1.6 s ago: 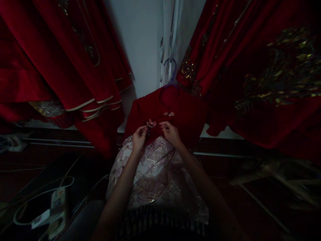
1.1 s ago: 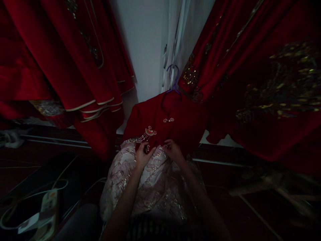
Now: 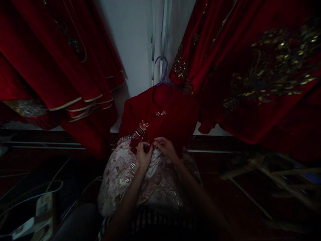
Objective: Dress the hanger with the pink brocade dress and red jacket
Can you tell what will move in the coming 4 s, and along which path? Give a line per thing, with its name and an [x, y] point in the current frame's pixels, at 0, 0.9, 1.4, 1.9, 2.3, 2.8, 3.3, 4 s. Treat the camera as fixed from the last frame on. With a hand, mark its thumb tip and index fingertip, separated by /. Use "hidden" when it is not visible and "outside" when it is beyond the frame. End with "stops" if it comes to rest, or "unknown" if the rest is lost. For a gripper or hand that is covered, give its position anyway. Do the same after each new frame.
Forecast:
left hand: [151, 145]/[148, 145] [152, 143]/[152, 143] [153, 143]/[154, 143] [156, 142]/[155, 143] [156, 143]/[156, 142] [153, 148]/[153, 145] [153, 150]/[151, 148] [154, 153]/[155, 147]
right hand: [155, 142]/[154, 140] [156, 140]/[155, 140] [157, 141]/[156, 140] [158, 140]/[157, 138] [157, 141]/[156, 135] [155, 143]/[155, 140] [155, 148]/[157, 143] [160, 148]/[160, 147]

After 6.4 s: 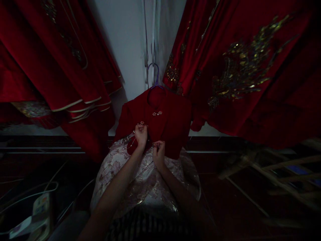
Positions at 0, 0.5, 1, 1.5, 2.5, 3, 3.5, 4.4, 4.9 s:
red jacket: [155, 122] [157, 124] [156, 124] [154, 124] [158, 122] [158, 120] [158, 109] [150, 107] [149, 105]
left hand: [146, 125]/[144, 127] [154, 117]/[153, 114] [158, 114]/[160, 112] [158, 114]/[159, 111] [155, 114]/[160, 114] [150, 112]/[150, 106] [137, 114]/[128, 100] unknown
right hand: [157, 145]/[156, 143] [157, 145]/[157, 144] [156, 145]/[156, 144] [155, 145]/[155, 144] [155, 147]/[154, 144] [154, 113]/[152, 108] [165, 105]/[169, 105] [183, 101]/[182, 99] [183, 100]/[182, 99]

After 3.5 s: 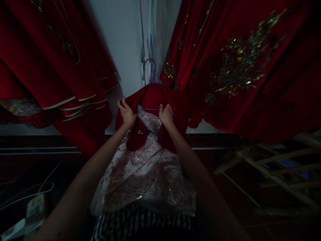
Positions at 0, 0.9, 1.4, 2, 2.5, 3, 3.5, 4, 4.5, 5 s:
red jacket: [154, 107] [147, 105] [145, 102] [128, 149] [119, 150] stops
pink brocade dress: [148, 169] [148, 169] [148, 169] [157, 156] [155, 158] [155, 159] [153, 165] [155, 167] [152, 163] [150, 166]
right hand: [162, 103]/[166, 103] [180, 99]/[179, 98] [180, 98]/[179, 97] [181, 99]/[181, 102] [186, 97]/[183, 95] [188, 103]/[185, 95] [190, 117]/[187, 111] [182, 112]/[181, 113] [199, 106]/[198, 106] [187, 98]/[188, 99]

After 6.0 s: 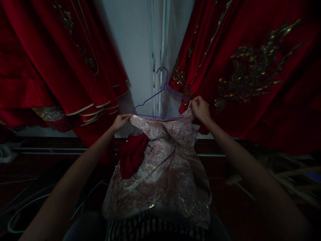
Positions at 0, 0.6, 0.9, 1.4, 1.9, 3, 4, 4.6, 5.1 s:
red jacket: [132, 154] [132, 154] [132, 154] [131, 152] [121, 136] [137, 115] [145, 119] [155, 117] [159, 118]
pink brocade dress: [162, 170] [163, 168] [163, 166] [163, 166] [162, 172] [152, 171] stops
left hand: [132, 115]/[133, 117] [133, 111]/[133, 113] [138, 106]/[138, 107] [135, 126]/[134, 128] [129, 97]/[129, 100] [142, 99]/[141, 105] [142, 104]/[142, 106] [144, 110]/[144, 108] [149, 113]/[149, 113]
right hand: [193, 101]/[193, 103] [194, 100]/[197, 104] [194, 100]/[196, 104] [193, 100]/[195, 105] [193, 102]/[194, 106] [160, 113]/[161, 117] unknown

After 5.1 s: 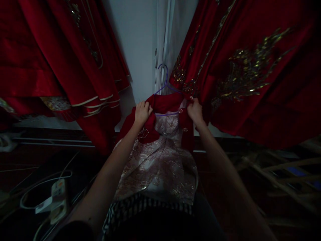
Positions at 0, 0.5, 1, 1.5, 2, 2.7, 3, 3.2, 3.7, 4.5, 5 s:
left hand: [150, 107]/[150, 107] [152, 109]/[149, 107] [148, 107]/[146, 105] [156, 111]/[151, 107] [156, 112]/[152, 109] [157, 113]/[157, 112] [157, 113]/[157, 112] [157, 114]/[157, 113] [161, 112]/[161, 113] [159, 125]/[159, 128] [158, 128]/[148, 121]
right hand: [188, 107]/[187, 104] [179, 120]/[180, 108] [162, 116]/[160, 113] [173, 112]/[171, 109] [159, 111]/[161, 107] [159, 110]/[159, 108] [158, 110]/[159, 108] [159, 112]/[162, 107] [160, 120]/[166, 112] [162, 132]/[165, 127] [162, 129]/[164, 128]

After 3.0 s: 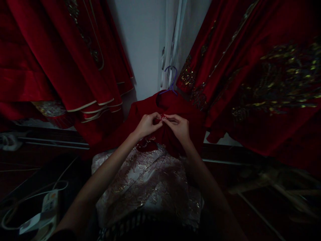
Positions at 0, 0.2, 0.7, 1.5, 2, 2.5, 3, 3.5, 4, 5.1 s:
left hand: [162, 122]/[162, 120] [162, 123]/[163, 122] [168, 122]/[167, 121] [164, 135]/[164, 139] [162, 138]/[151, 130] [156, 133]/[150, 128] [154, 133]/[150, 128] [152, 130]/[151, 128] [152, 130]/[151, 128] [143, 139]/[141, 133]
right hand: [164, 120]/[165, 116] [165, 121]/[169, 114] [166, 131]/[173, 121] [168, 145]/[172, 138] [167, 141]/[170, 139] [159, 131]/[161, 128] [158, 131]/[159, 129] [156, 129]/[156, 128] [156, 128]/[156, 128] [163, 147]/[163, 143]

